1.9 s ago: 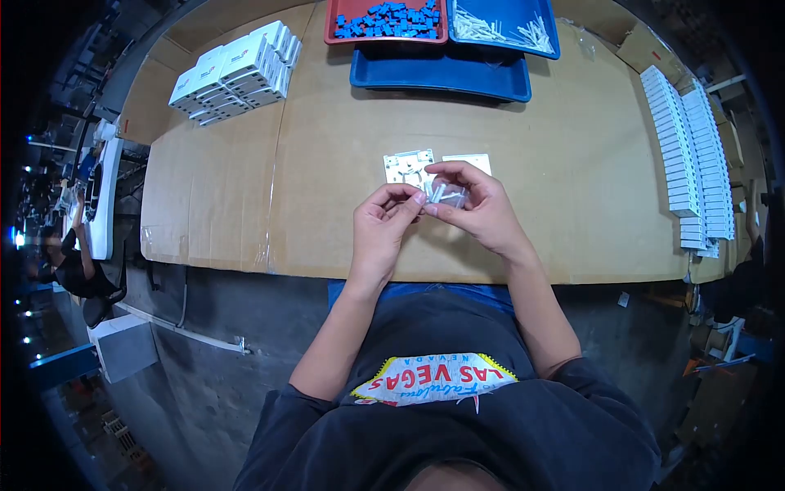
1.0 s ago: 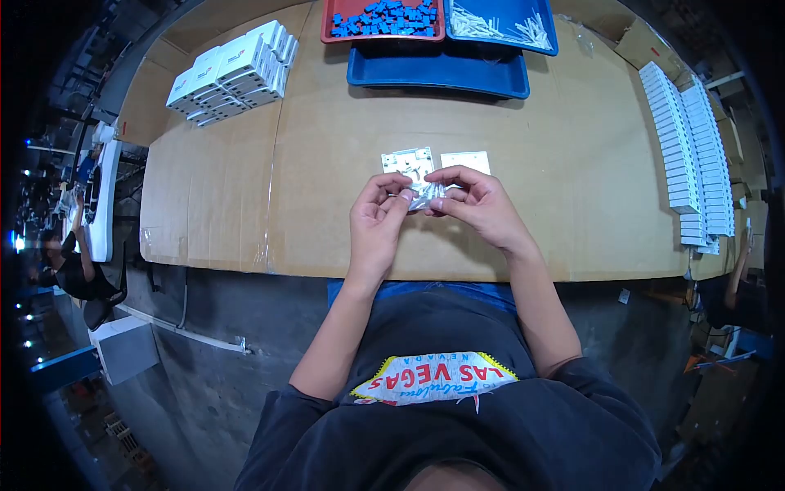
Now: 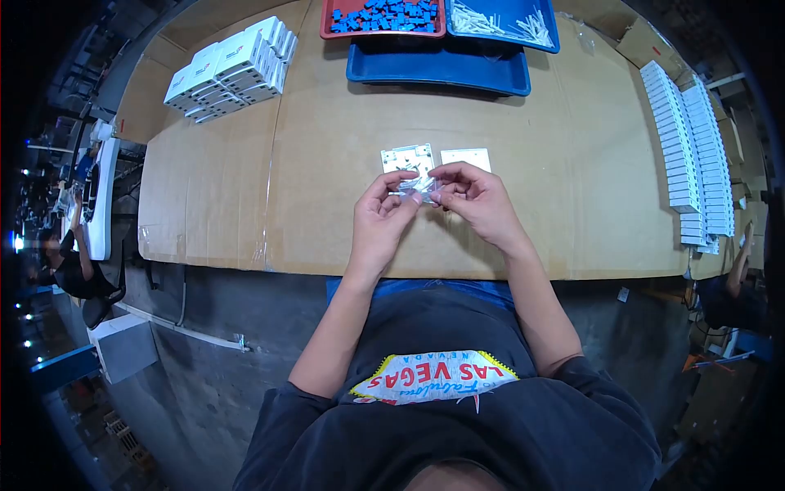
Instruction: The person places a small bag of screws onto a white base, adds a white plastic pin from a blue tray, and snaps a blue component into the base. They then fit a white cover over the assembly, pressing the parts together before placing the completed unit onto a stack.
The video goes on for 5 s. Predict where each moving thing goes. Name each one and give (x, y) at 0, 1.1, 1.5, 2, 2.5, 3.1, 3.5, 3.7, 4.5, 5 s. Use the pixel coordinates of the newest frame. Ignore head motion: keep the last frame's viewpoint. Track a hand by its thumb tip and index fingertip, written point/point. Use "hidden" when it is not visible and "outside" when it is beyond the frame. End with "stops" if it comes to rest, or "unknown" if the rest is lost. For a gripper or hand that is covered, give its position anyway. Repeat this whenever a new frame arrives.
white square plastic base: (407, 164) (407, 164) (407, 164) (407, 164) (407, 164) (407, 164) (407, 164) (407, 164) (407, 198) (399, 197)
small blue connector: hidden hidden hidden hidden (404, 1) outside outside (446, 18) (408, 173) (384, 183)
left hand: (418, 197)/(413, 174) (398, 182)/(397, 173) (401, 200)/(398, 183) (402, 201)/(393, 171) (403, 198)/(384, 149) (405, 196)/(382, 148) (407, 198)/(384, 149) (408, 202)/(387, 153) (409, 226)/(376, 171) (405, 225)/(374, 169)
right hand: (435, 196)/(430, 174) (429, 177)/(430, 172) (430, 183)/(430, 178) (429, 148)/(430, 143) (399, 0)/outside outside (425, 15)/(426, 2) (450, 42)/(454, 31) (411, 183)/(408, 156) (394, 193)/(391, 180)

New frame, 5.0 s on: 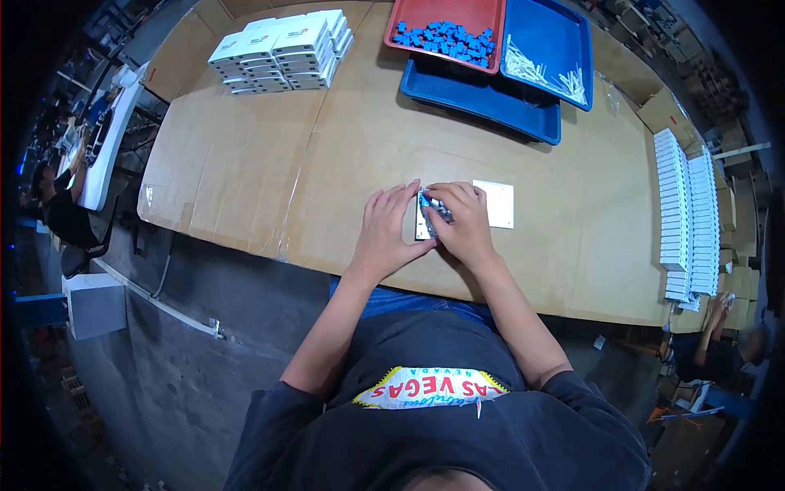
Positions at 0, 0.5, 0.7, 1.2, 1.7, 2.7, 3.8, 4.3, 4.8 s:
small clear bag of screws: (432, 216) (432, 216) (432, 216) (432, 216) (432, 216) (420, 227) (431, 232) (434, 241) (436, 237)
white square plastic base: (435, 215) (434, 215) (435, 215) (437, 208) (437, 208) (426, 229) (437, 238) (439, 245) (441, 243)
white square cover with logo: (495, 204) (495, 204) (495, 204) (496, 205) (506, 199) (501, 202) (453, 213) (445, 223) (450, 220)
small blue connector: (424, 199) (425, 197) (428, 196) (441, 186) (441, 186) (449, 250) (461, 254) (463, 260) (462, 261)
left hand: (433, 242)/(417, 183) (431, 240)/(420, 183) (429, 240)/(419, 184) (439, 243)/(421, 185) (430, 239)/(422, 185) (399, 197)/(449, 203) (411, 208)/(454, 208) (416, 211)/(456, 214) (422, 213)/(458, 218)
right hand: (430, 210)/(430, 197) (429, 212)/(430, 195) (425, 221)/(429, 200) (495, 229)/(497, 193) (526, 196)/(526, 205) (531, 195)/(492, 168) (457, 225)/(440, 202) (448, 227)/(432, 212) (448, 219)/(433, 218)

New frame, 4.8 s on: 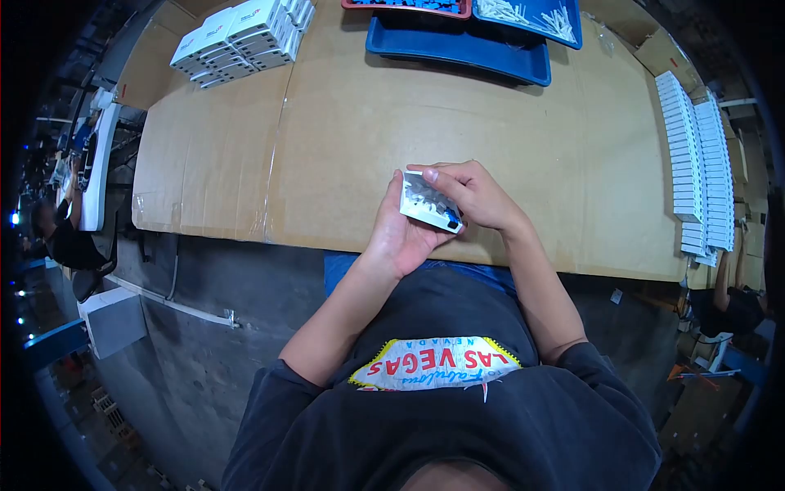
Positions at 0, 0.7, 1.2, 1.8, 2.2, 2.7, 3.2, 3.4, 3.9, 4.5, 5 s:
white square plastic base: (428, 203) (428, 200) (427, 204) (420, 216) (417, 214) (455, 190) (457, 195) (440, 180) (465, 188) (459, 198) (458, 199)
white square cover with logo: (428, 176) (427, 175) (424, 180) (429, 201) (429, 209) (457, 204) (459, 209) (445, 194) (468, 203) (460, 211) (458, 210)
left hand: (400, 172)/(441, 173) (395, 170)/(441, 170) (396, 170)/(439, 168) (393, 179)/(431, 174) (392, 174)/(430, 168) (456, 203)/(456, 163) (456, 209)/(455, 179) (438, 190)/(436, 160) (456, 213)/(444, 157) (450, 223)/(449, 186) (449, 221)/(447, 185)
right hand: (425, 175)/(412, 176) (429, 174)/(412, 169) (421, 177)/(408, 174) (425, 214)/(409, 181) (426, 240)/(407, 187) (473, 192)/(475, 149) (482, 202)/(477, 173) (466, 189)/(466, 161) (463, 208)/(473, 165) (470, 221)/(472, 188) (467, 219)/(471, 188)

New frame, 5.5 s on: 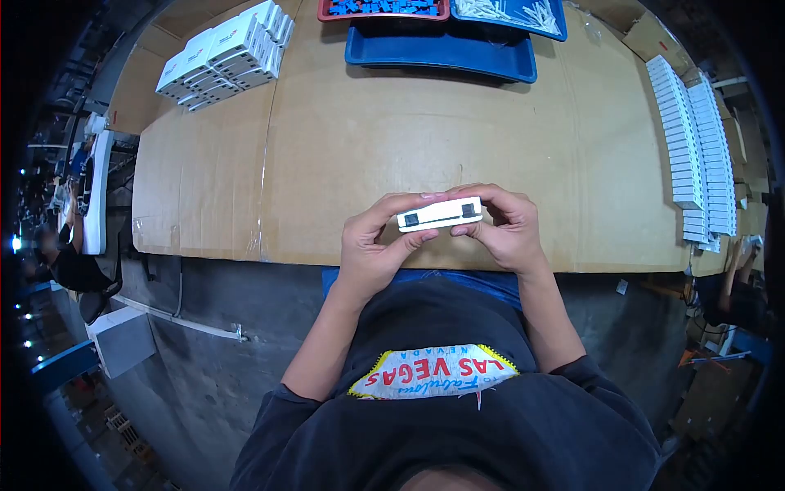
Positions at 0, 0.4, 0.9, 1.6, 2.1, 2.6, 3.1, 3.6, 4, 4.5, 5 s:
white square plastic base: (439, 212) (450, 200) (432, 213) (432, 203) (424, 178) (477, 166) (655, 183) (681, 210) (687, 214) (686, 214) hidden
white square cover with logo: (440, 222) (450, 212) (436, 224) (433, 216) (448, 190) (461, 165) (654, 178) (681, 206) (687, 210) (686, 210) hidden
left hand: (433, 235)/(428, 198) (434, 227)/(424, 191) (435, 231)/(433, 206) (427, 224)/(421, 192) (402, 196)/(397, 170) (439, 235)/(421, 175) (431, 219)/(429, 198) (434, 217)/(432, 200) (436, 217)/(434, 201) (437, 218)/(434, 202) (430, 211)/(428, 204)
right hand: (451, 230)/(450, 200) (463, 222)/(463, 181) (449, 228)/(449, 200) (462, 224)/(459, 193) (476, 183)/(472, 146) (450, 211)/(482, 136) (634, 182)/(669, 188) (672, 199)/(688, 212) (677, 201)/(687, 213) (675, 202)/(688, 213) (627, 191)/(632, 181)

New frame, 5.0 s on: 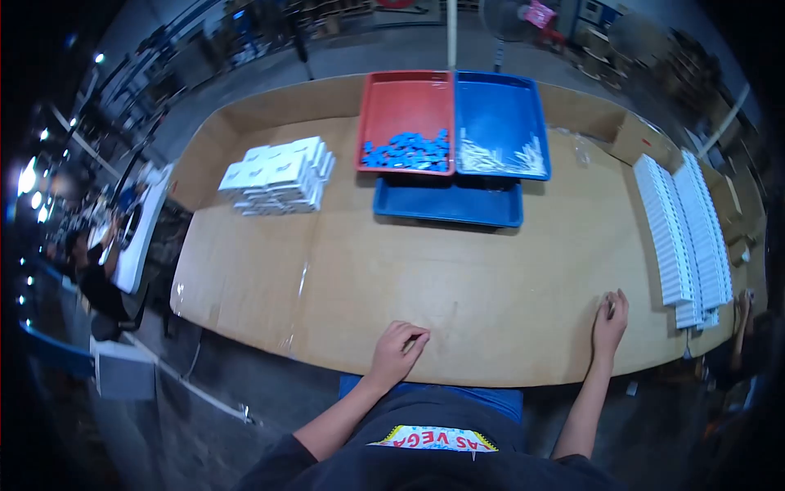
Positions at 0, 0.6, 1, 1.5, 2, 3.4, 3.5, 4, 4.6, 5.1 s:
white square box with lid: (282, 150) (282, 150) (282, 150) (279, 147) (247, 118) (437, 329) (437, 327) (440, 321) (432, 319) (424, 310)
left hand: (426, 339)/(424, 333) (286, 301)/(281, 291) (264, 297)/(251, 286) (269, 298)/(258, 288) (267, 300)/(257, 292) (418, 318)/(446, 316) (419, 316)/(446, 314) (424, 311)/(449, 307) (418, 311)/(442, 309) (415, 304)/(428, 292)
right hand: (606, 305)/(611, 295) (412, 232)/(410, 221) (271, 143)/(273, 134) (254, 159)/(272, 148) (244, 124)/(248, 111) (420, 355)/(431, 311) (420, 357)/(431, 309) (429, 352)/(438, 302) (426, 348)/(430, 303) (435, 330)/(433, 289)

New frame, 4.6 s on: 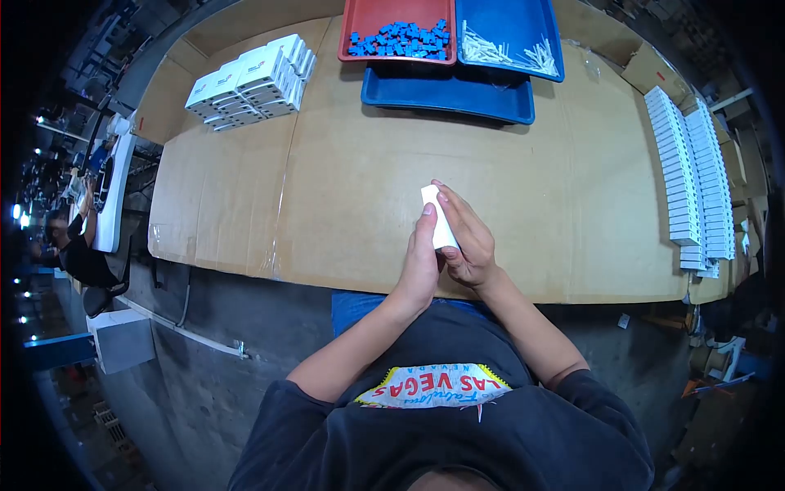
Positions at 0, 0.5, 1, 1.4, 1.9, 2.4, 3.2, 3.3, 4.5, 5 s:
white square box with lid: (439, 217) (428, 208) (414, 205) (415, 213) (415, 215) (417, 211) (408, 228) (410, 229) (404, 214) (436, 237)
left hand: (424, 206)/(451, 206) (421, 197)/(433, 186) (413, 201)/(402, 172) (408, 206)/(405, 174) (411, 212)/(403, 179) (421, 230)/(408, 176) (416, 261)/(395, 185) (413, 263)/(396, 187) (384, 219)/(393, 176) (404, 206)/(447, 206)
right hand: (439, 251)/(440, 195) (450, 228)/(443, 178) (419, 237)/(419, 199) (422, 236)/(422, 199) (424, 236)/(421, 200) (437, 211)/(425, 196) (407, 241)/(414, 203) (408, 240)/(415, 201) (421, 248)/(425, 198) (422, 280)/(427, 205)

